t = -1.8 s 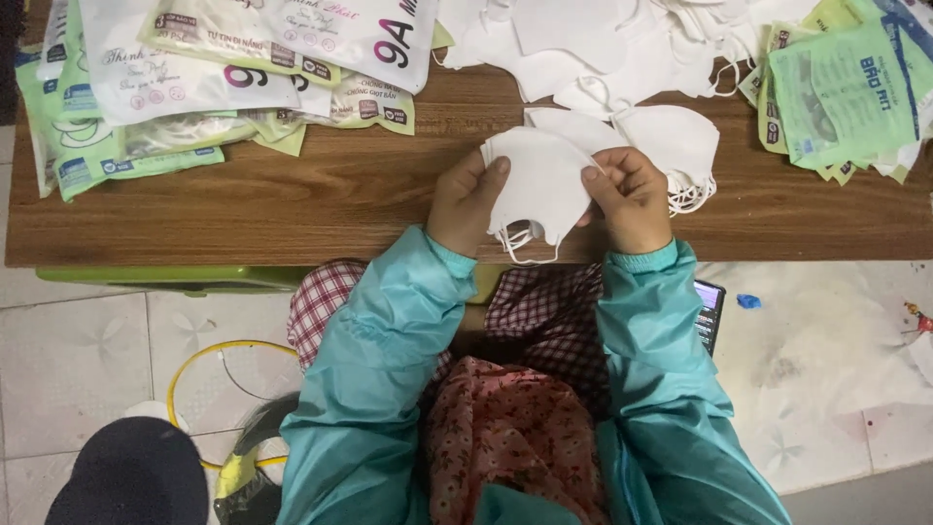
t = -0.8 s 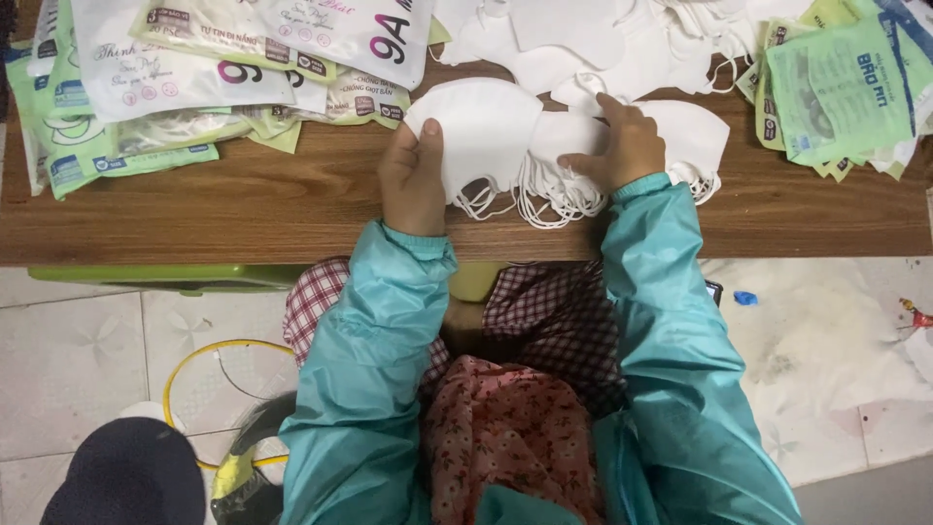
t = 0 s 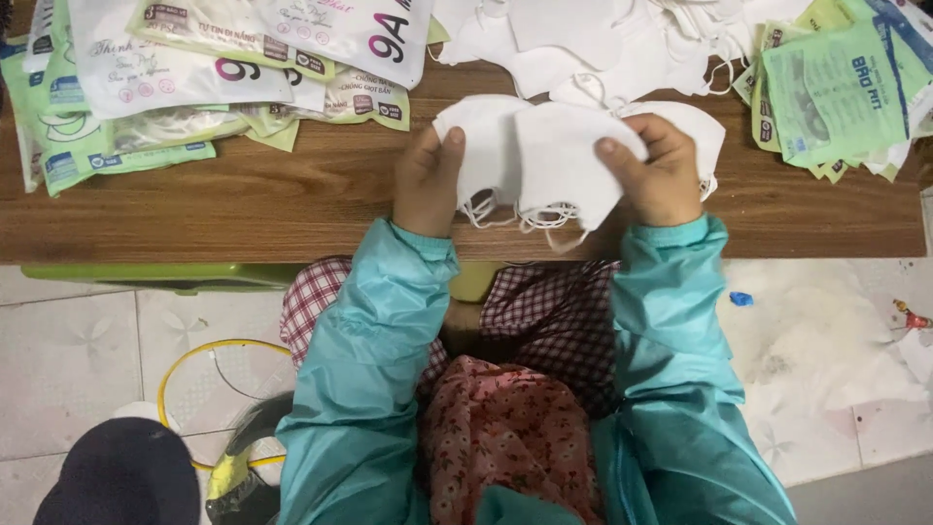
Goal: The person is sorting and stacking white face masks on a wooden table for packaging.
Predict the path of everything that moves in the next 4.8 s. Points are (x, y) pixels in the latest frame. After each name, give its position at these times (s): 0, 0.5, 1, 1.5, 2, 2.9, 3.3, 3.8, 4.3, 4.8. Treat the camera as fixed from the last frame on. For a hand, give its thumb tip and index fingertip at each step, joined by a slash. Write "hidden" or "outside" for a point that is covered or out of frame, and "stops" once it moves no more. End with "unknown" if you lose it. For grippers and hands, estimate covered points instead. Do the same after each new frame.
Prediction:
stack of white face masks: (481, 149) (520, 167) (463, 135) (477, 138) (484, 151) (485, 144) (486, 144) (474, 136) (513, 172) (522, 179)
white face mask: (571, 160) (529, 165) hidden hidden hidden hidden hidden hidden hidden hidden
white face mask: hidden hidden hidden (570, 137) (557, 159) hidden hidden hidden hidden hidden
white face mask: hidden hidden hidden hidden hidden hidden (575, 146) (595, 136) (541, 179) hidden
left hand: (451, 133)/(459, 122) (479, 144)/(488, 135) (420, 120)/(432, 109) (431, 125)/(439, 112) (461, 134)/(470, 127) (447, 127)/(455, 118) (441, 124)/(449, 113) (442, 132)/(447, 143) (482, 147)/(485, 133) (489, 149)/(496, 138)
right hand: (596, 142)/(611, 132) (549, 150)/(561, 145) (576, 140)/(598, 114) (571, 158)/(597, 110) (583, 142)/(592, 131) (586, 127)/(594, 118) (563, 164)/(591, 113) (626, 119)/(637, 108) (567, 145)/(573, 132) (552, 143)/(560, 132)

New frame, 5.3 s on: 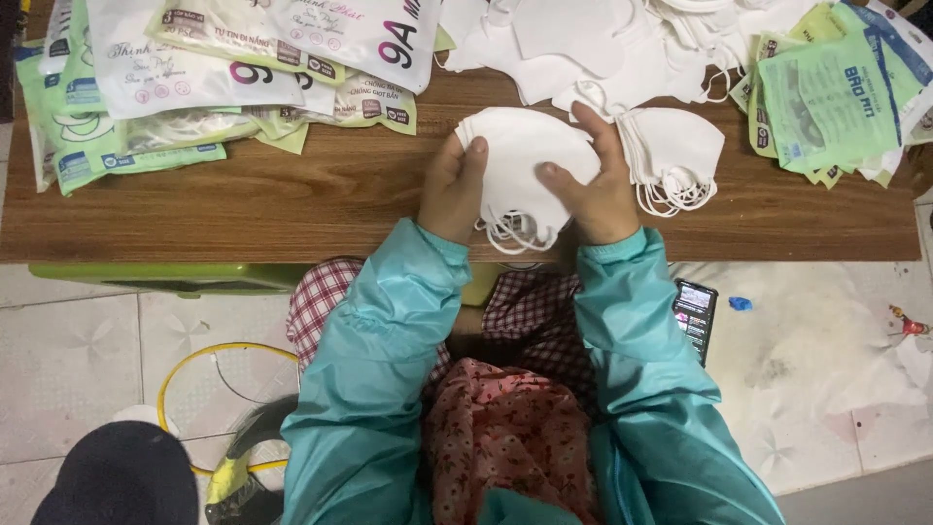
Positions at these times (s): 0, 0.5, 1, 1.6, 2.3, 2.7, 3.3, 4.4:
stack of white face masks: (525, 168) (495, 142) (484, 130) (506, 148) (519, 163) (519, 167) (519, 166) (541, 181)
small pile of white face masks: (566, 172) (566, 172) (585, 153) (661, 153) (648, 154) (648, 154) (648, 154) hidden
left hand: (478, 142)/(482, 124) (482, 158)/(485, 122) (465, 137)/(464, 109) (487, 149)/(488, 126) (503, 160)/(506, 140) (504, 162)/(508, 142) (505, 163)/(511, 144) (516, 167)/(517, 158)
right hand: (546, 165)/(587, 105) (596, 145)/(615, 119) (571, 167)/(571, 143) (665, 197)/(649, 154) (706, 136)/(707, 116) (662, 147)/(695, 118) (697, 125)/(705, 124) (643, 172)/(651, 148)

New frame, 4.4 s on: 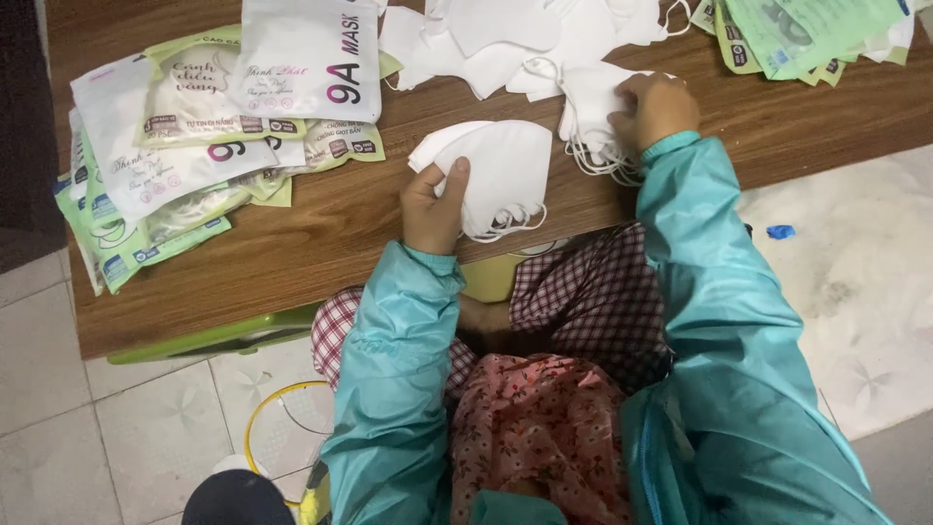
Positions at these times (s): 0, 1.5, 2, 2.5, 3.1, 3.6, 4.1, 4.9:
white face mask: hidden hidden (609, 97) (600, 109) (497, 166) hidden hidden hidden
left hand: (461, 168)/(465, 157) (443, 162)/(471, 167) (451, 164)/(463, 164) (449, 158)/(463, 165) (449, 171)/(468, 181) (461, 169)/(466, 162) (452, 163)/(460, 156) (448, 162)/(469, 164)
right hand: (621, 120)/(624, 92) (523, 174)/(508, 162) (580, 153)/(593, 105) (621, 108)/(611, 92) (504, 210)/(490, 188) (502, 211)/(491, 188) (587, 129)/(584, 123) (522, 196)/(508, 193)

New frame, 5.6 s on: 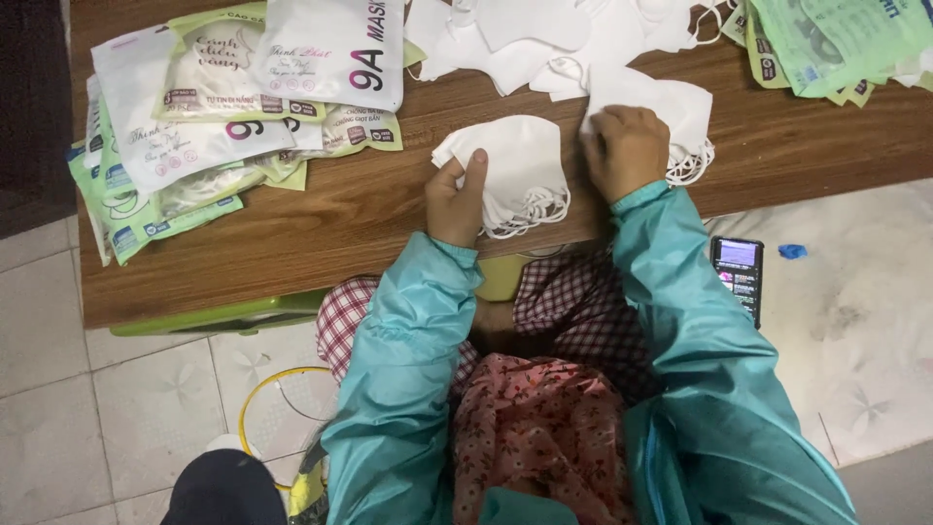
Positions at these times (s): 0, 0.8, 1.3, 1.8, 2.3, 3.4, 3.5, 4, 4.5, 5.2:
stack of white face masks: (507, 168) (508, 169) (508, 172) (515, 174) (513, 172) (423, 129) (436, 124) (461, 158) (503, 197) (515, 181)
small bunch of white face masks: hidden hidden hidden hidden hidden (494, 173) (494, 172) (591, 107) (579, 100) (591, 103)
left hand: (477, 153)/(485, 150) (466, 156)/(487, 159) (484, 150)/(488, 158) (486, 157)/(488, 159) (484, 148)/(490, 150) (396, 154)/(401, 116) (411, 149)/(408, 114) (427, 166)/(421, 145) (473, 198)/(475, 178) (486, 178)/(482, 159)
right hand: (574, 142)/(587, 112) (543, 198)/(527, 193) (552, 174)/(533, 168) (618, 121)/(615, 110) (546, 196)/(528, 186) (516, 196)/(541, 126) (516, 193)/(535, 148) (605, 122)/(642, 59) (593, 116)/(627, 70) (613, 116)/(647, 74)

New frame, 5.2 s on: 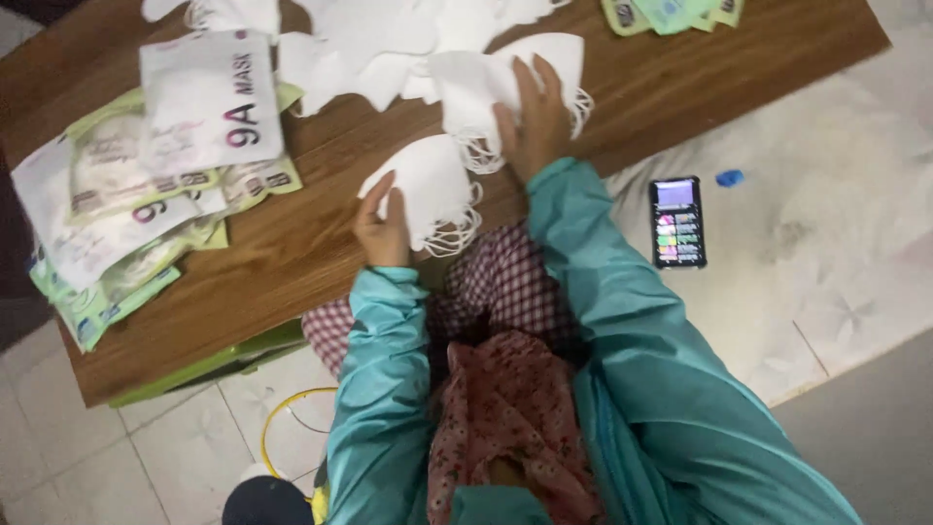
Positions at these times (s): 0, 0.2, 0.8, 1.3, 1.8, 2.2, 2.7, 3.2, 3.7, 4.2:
white face mask: hidden hidden hidden (480, 77) (425, 197) hidden hidden hidden hidden hidden
white face mask: hidden hidden hidden hidden hidden (492, 76) (480, 77) (438, 190) hidden hidden
left hand: (398, 194)/(389, 177) (400, 194)/(395, 176) (398, 199)/(397, 182) (388, 196)/(387, 181) (390, 185)/(398, 188) (389, 193)/(395, 186) (387, 196)/(393, 188) (388, 193)/(403, 197) (390, 193)/(409, 206) (388, 194)/(404, 200)
right hand: (500, 105)/(516, 59) (510, 92)/(517, 58) (520, 81)/(535, 36) (523, 69)/(524, 54) (438, 181)/(436, 161) (514, 85)/(534, 31) (517, 55)/(519, 44) (460, 159)/(467, 145) (457, 137)/(459, 127) (518, 95)/(532, 51)

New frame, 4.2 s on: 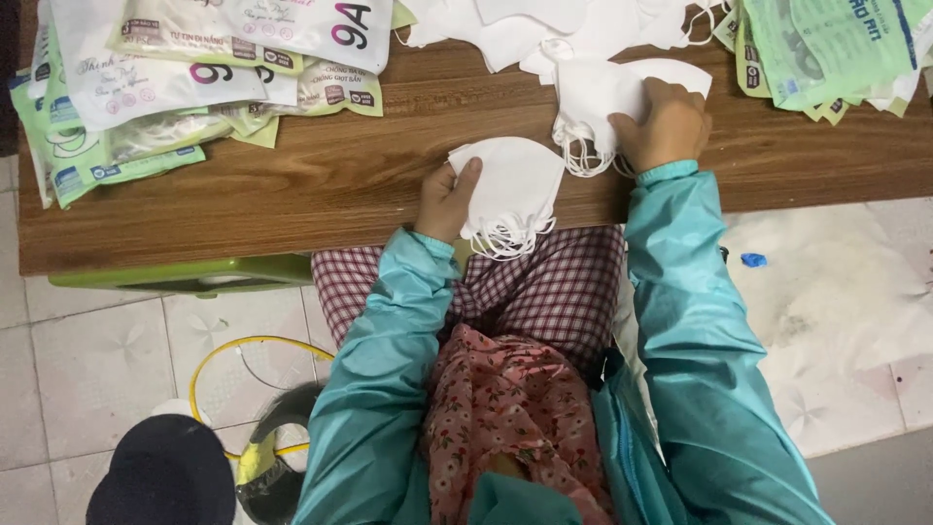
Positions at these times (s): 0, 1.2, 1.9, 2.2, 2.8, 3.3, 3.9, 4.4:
white face mask: hidden hidden (598, 98) (602, 97) (615, 90) (606, 105) (552, 151) (526, 164)
right hand: (617, 119)/(648, 84) (542, 161)/(547, 153) (621, 118)/(655, 64) (631, 114)/(654, 64) (651, 88)/(663, 63) (639, 100)/(643, 93) (578, 136)/(582, 121) (559, 156)/(558, 139)

